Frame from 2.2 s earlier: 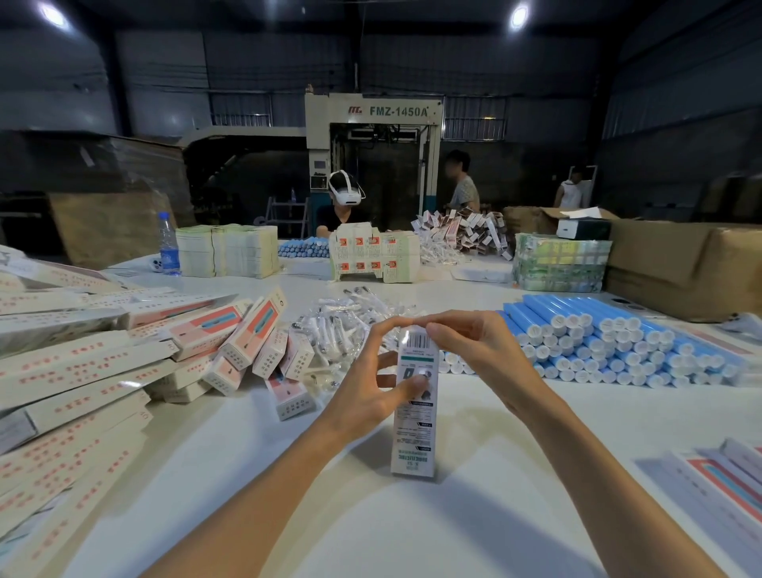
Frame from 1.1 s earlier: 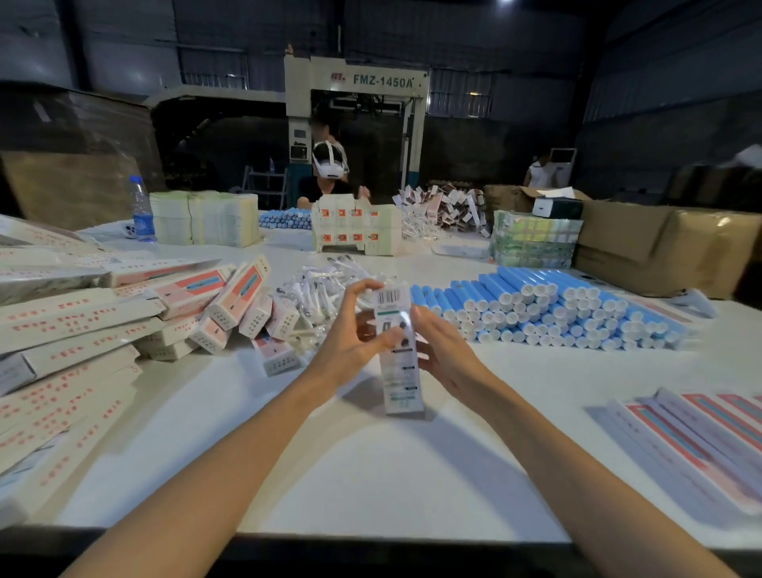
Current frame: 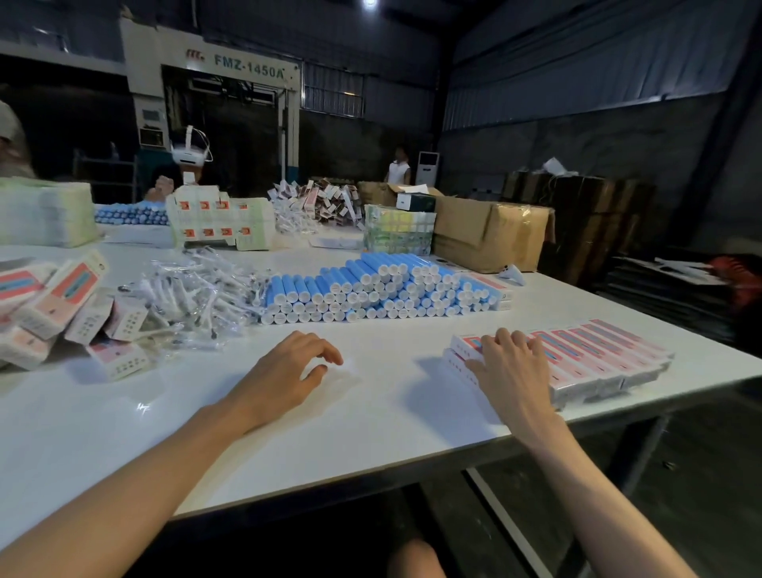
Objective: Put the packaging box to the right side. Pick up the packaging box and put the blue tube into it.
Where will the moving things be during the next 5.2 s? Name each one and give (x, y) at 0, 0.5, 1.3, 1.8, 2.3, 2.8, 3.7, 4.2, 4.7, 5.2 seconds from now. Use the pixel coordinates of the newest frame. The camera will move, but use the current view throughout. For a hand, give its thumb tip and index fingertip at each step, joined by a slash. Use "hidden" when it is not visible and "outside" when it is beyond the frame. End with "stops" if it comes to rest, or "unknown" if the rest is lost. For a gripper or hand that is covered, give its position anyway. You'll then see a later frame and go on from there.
white printed packaging box: (494, 364) (478, 354) stops
white printed packaging box: hidden hidden outside outside (242, 303) (242, 318) (259, 322) (263, 325) (208, 308) (140, 308)
blue tube: hidden hidden hidden hidden hidden hidden (306, 216) (289, 237) hidden hidden
left hand: (324, 368)/(337, 363) (304, 356)/(314, 353) outside (49, 289)/outside (235, 271)/(249, 293) (233, 282)/(248, 292) (268, 301)/(266, 297) (271, 304)/(269, 297) (220, 289)/(213, 287) (133, 285)/(129, 286)
right hand: (468, 360)/(486, 342) (378, 321)/(384, 310) (241, 351)/(237, 357) (241, 349)/(237, 354) (279, 302)/(276, 310) (373, 268)/(373, 268) (288, 226)/(307, 206) (276, 255)/(283, 250) (258, 249)/(263, 251) (203, 341)/(199, 322)

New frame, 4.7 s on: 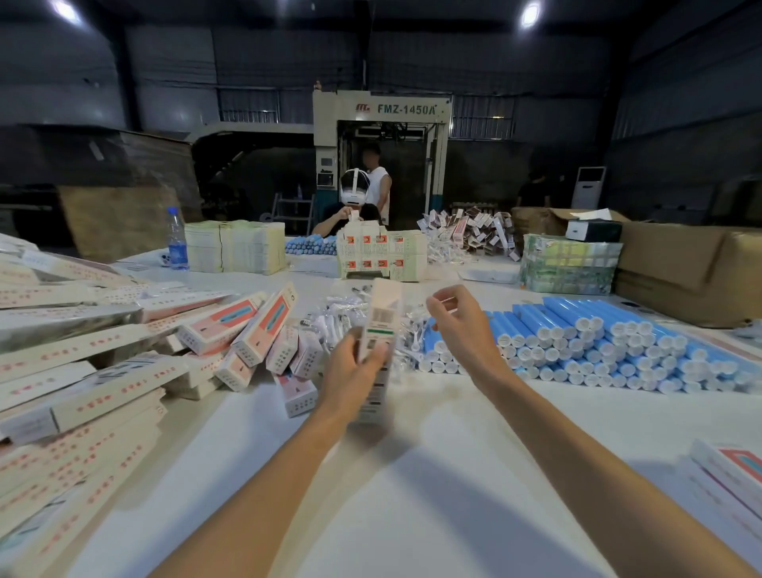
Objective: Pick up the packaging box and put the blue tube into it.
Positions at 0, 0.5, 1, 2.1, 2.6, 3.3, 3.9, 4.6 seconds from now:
white printed packaging box: (376, 358) (318, 349) (378, 362) (412, 373) (417, 377) (437, 393) (428, 392) (425, 393)
small white applicator in clear wrapper: hidden (366, 365) (437, 318) hidden hidden hidden hidden hidden
left hand: (389, 339)/(382, 335) (315, 327)/(311, 327) (383, 343)/(373, 334) (427, 355)/(396, 316) (428, 359)/(407, 313) (442, 373)/(426, 321) (447, 369)/(410, 311) (445, 368)/(416, 316)
right hand: (430, 297)/(433, 299) (366, 386)/(362, 364) (449, 316)/(437, 310) (420, 330)/(431, 302) (423, 345)/(423, 322) (454, 316)/(452, 311) (442, 317)/(444, 319) (440, 326)/(438, 329)

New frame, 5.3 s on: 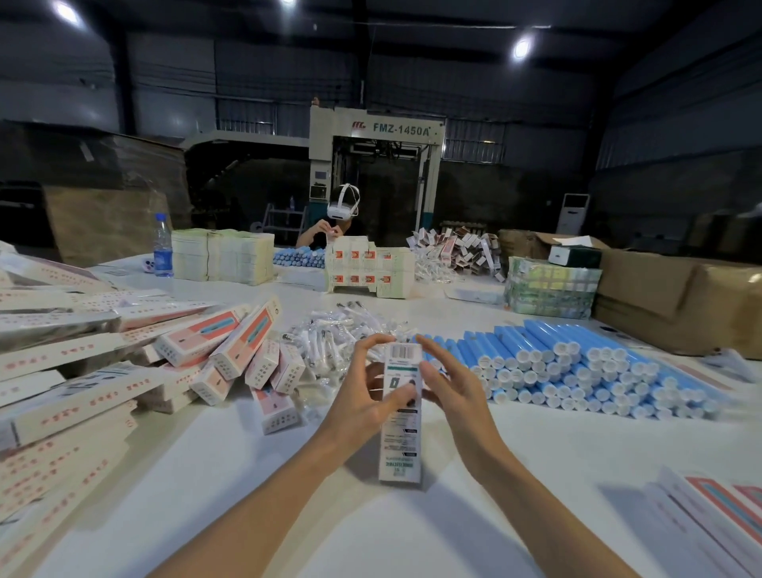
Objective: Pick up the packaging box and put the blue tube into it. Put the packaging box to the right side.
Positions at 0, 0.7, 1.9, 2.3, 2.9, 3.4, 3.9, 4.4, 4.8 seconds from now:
white printed packaging box: (401, 412) (625, 458) outside outside hidden hidden hidden hidden hidden
white printed packaging box: (83, 402) (83, 402) (83, 402) (83, 402) (83, 402) (86, 400) (118, 361) (372, 378) (359, 387)
left hand: (414, 386)/(392, 341) (421, 431)/(436, 409) (544, 475)/(571, 475) (522, 467)/(541, 476) (234, 424)/(241, 396) (137, 397)/(101, 378) (186, 348)/(158, 323) (383, 344)/(368, 353) (379, 354)/(371, 349)
right hand: (421, 359)/(415, 338) (583, 422)/(587, 411) outside outside (388, 420)/(378, 425) (390, 423)/(380, 427) (386, 426)/(377, 431) (467, 352)/(461, 349) (479, 345)/(477, 340)

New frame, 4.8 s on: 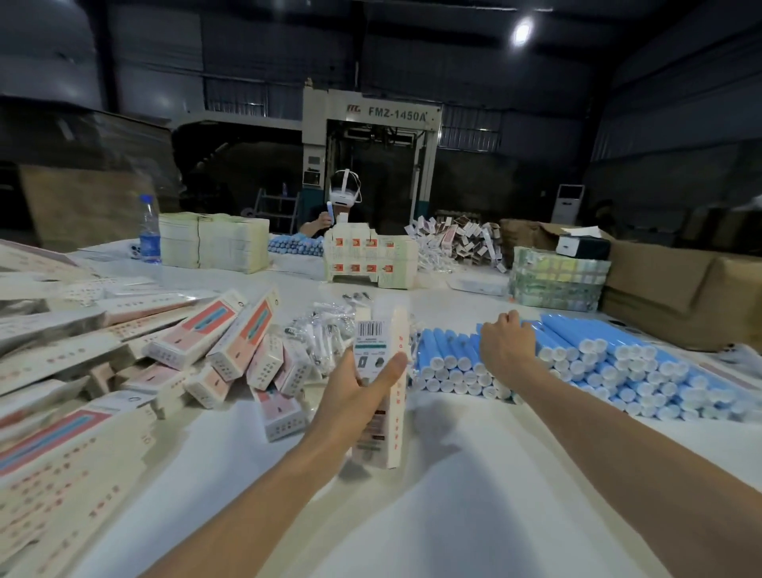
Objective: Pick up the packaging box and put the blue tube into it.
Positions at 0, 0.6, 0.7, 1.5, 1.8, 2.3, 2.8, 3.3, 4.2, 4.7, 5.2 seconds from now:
white printed packaging box: (380, 391) (395, 390) (396, 393) (376, 396) (318, 377) (330, 376) (369, 391) (399, 403) (413, 410) (417, 419) (417, 416)
blue tube: (498, 338) (482, 292) (488, 273) (393, 319) hidden hidden hidden hidden hidden hidden hidden
small white applicator in clear wrapper: hidden hidden hidden hidden hidden (373, 359) (409, 328) (465, 279) hidden hidden hidden
left hand: (401, 354)/(388, 347) (411, 382)/(385, 356) (415, 382)/(386, 356) (404, 374)/(373, 353) (323, 358)/(308, 350) (335, 356)/(318, 342) (377, 374)/(362, 355) (410, 385)/(391, 361) (421, 394)/(399, 353) (428, 402)/(407, 333) (439, 404)/(405, 332)
right hand: (497, 341)/(494, 335) (489, 301)/(496, 276) (479, 285)/(483, 262) (406, 317)/(401, 307) (397, 375)/(390, 364) (369, 387)/(367, 382) (445, 438)/(397, 395) (453, 286)/(480, 256) (430, 364)/(436, 326) (431, 368)/(424, 349) (445, 293)/(416, 320)

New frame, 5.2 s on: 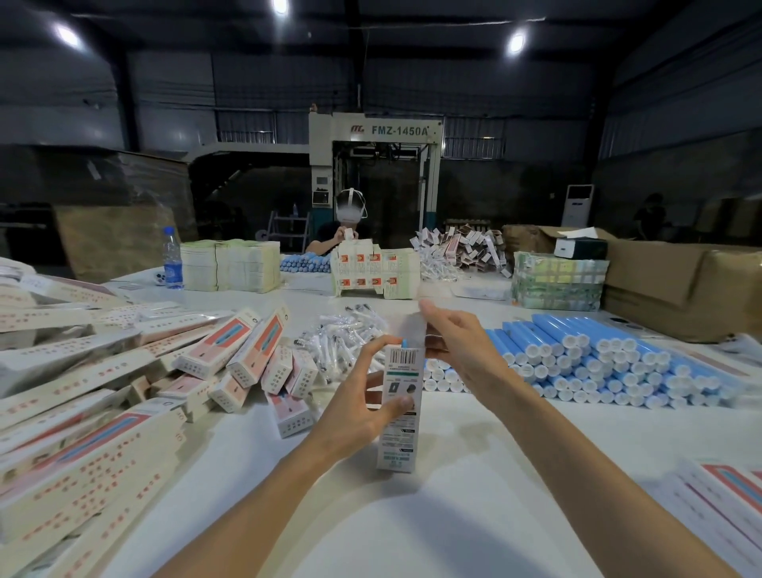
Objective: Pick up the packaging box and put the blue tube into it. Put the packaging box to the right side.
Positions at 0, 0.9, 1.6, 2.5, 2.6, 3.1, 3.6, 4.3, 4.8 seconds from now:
white printed packaging box: (400, 405) (394, 408) (396, 409) (394, 432) (400, 428) (568, 454) outside outside outside
left hand: (420, 395)/(392, 335) (418, 393)/(387, 337) (415, 391)/(391, 332) (395, 358)/(391, 346) (395, 357)/(391, 346) (478, 367)/(468, 345) (669, 510)/(705, 513) (720, 546)/(759, 570) (566, 466)/(587, 476)
right hand: (422, 299)/(400, 325) (405, 339)/(397, 333) (419, 352)/(412, 333) (417, 360)/(408, 352) (416, 357)/(408, 342) (525, 382)/(504, 380) outside outside (654, 373)/(650, 388)

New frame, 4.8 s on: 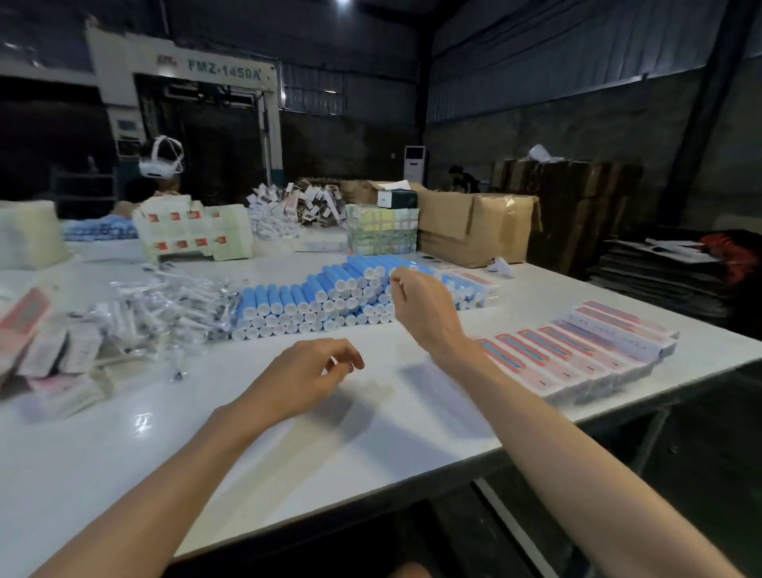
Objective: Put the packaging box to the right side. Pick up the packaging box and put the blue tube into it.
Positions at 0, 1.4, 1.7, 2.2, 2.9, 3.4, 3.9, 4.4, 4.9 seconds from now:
white printed packaging box: hidden (99, 326) (183, 337) (188, 347) (202, 362) (187, 357) (94, 352) (131, 350) (185, 354)
blue tube: hidden hidden hidden (310, 288) (230, 242) (196, 283) hidden hidden hidden
small white applicator in clear wrapper: hidden hidden hidden hidden hidden hidden hidden (188, 328) (208, 231)
left hand: (345, 366)/(359, 369) (127, 274)/(132, 284) (181, 297)/(188, 301) (178, 305)/(191, 312) (205, 317)/(216, 316) (184, 308)/(197, 308) (66, 311)/(83, 315) (111, 306)/(128, 308) (188, 317)/(193, 310)
right hand: (407, 284)/(406, 295) (212, 330)/(202, 331) (306, 276)/(309, 271) (314, 283)/(310, 275) (219, 250)/(261, 195) (203, 282)/(203, 265) (164, 342)/(179, 334) (217, 365)/(187, 330) (211, 228)/(220, 210)

